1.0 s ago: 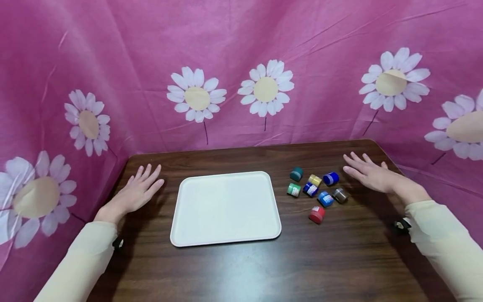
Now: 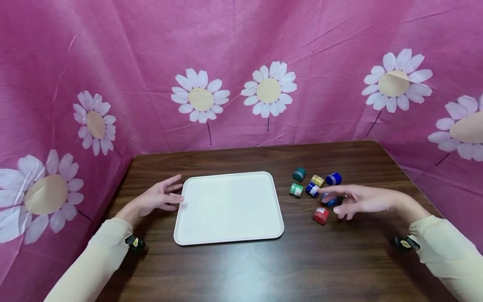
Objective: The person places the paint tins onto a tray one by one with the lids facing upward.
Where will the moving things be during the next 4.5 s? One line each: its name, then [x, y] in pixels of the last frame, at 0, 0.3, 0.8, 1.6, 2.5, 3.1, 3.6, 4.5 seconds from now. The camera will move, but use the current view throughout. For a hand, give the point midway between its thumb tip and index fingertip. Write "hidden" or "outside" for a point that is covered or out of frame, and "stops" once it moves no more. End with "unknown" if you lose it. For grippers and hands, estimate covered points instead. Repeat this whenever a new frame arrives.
red paint tin: [321, 216] [321, 216] [318, 212] [317, 215] [318, 215] [317, 215] [311, 213] [245, 199]
left hand: [184, 188] [188, 191] [190, 195] stops
right hand: [336, 202] [328, 214] [319, 218] [323, 219] [322, 219] [321, 221] [316, 219] [249, 205]

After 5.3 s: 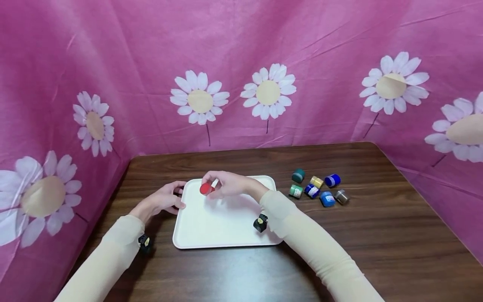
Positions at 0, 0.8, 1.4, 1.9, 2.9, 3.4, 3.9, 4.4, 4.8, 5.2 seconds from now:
red paint tin: [207, 189] [198, 187] [194, 188] stops
right hand: [209, 194] [199, 191] [195, 192] [195, 191] [198, 189] [228, 178] [290, 180] [316, 187] [314, 188] [309, 194]

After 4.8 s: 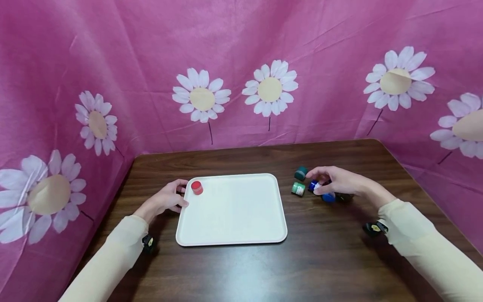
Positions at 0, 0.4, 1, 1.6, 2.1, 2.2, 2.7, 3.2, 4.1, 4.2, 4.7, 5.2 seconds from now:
dark blue paint tin: [314, 187] [310, 191] [308, 192] [308, 191] [308, 187] [307, 185] [296, 180] [282, 178] [255, 178] [252, 178] [235, 178] [221, 181]
right hand: [317, 186] [311, 191] [309, 194] [308, 194] [308, 189] [307, 186] [297, 181] [284, 179] [257, 181] [254, 180] [237, 181] [222, 186]

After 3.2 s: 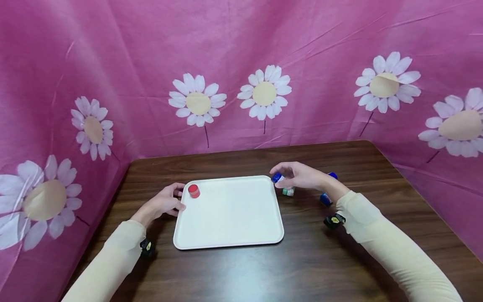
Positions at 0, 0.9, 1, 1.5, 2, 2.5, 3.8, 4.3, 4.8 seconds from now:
dark blue paint tin: [278, 179] [251, 180] [248, 180] [232, 180] [218, 184] [216, 184] stops
right hand: [279, 180] [253, 182] [251, 182] [233, 183] [219, 188] [216, 188] stops

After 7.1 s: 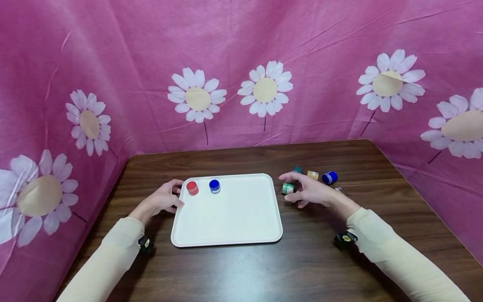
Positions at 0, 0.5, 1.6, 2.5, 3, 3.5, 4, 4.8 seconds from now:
light green paint tin: [288, 189] [288, 189] [290, 192] [289, 193] [287, 191] [281, 186] [270, 182] [255, 179]
right hand: [288, 189] [288, 196] [287, 199] [287, 199] [286, 195] [280, 190] [269, 187] [255, 184]

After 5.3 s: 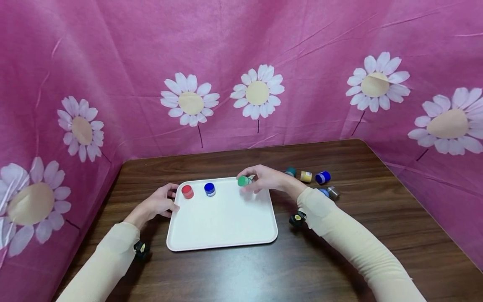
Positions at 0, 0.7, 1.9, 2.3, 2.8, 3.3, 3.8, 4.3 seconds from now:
light green paint tin: [244, 181] [239, 183] [235, 186] stops
right hand: [244, 186] [240, 187] [235, 190] [235, 190] [237, 189] [237, 189] [239, 189] [245, 192]

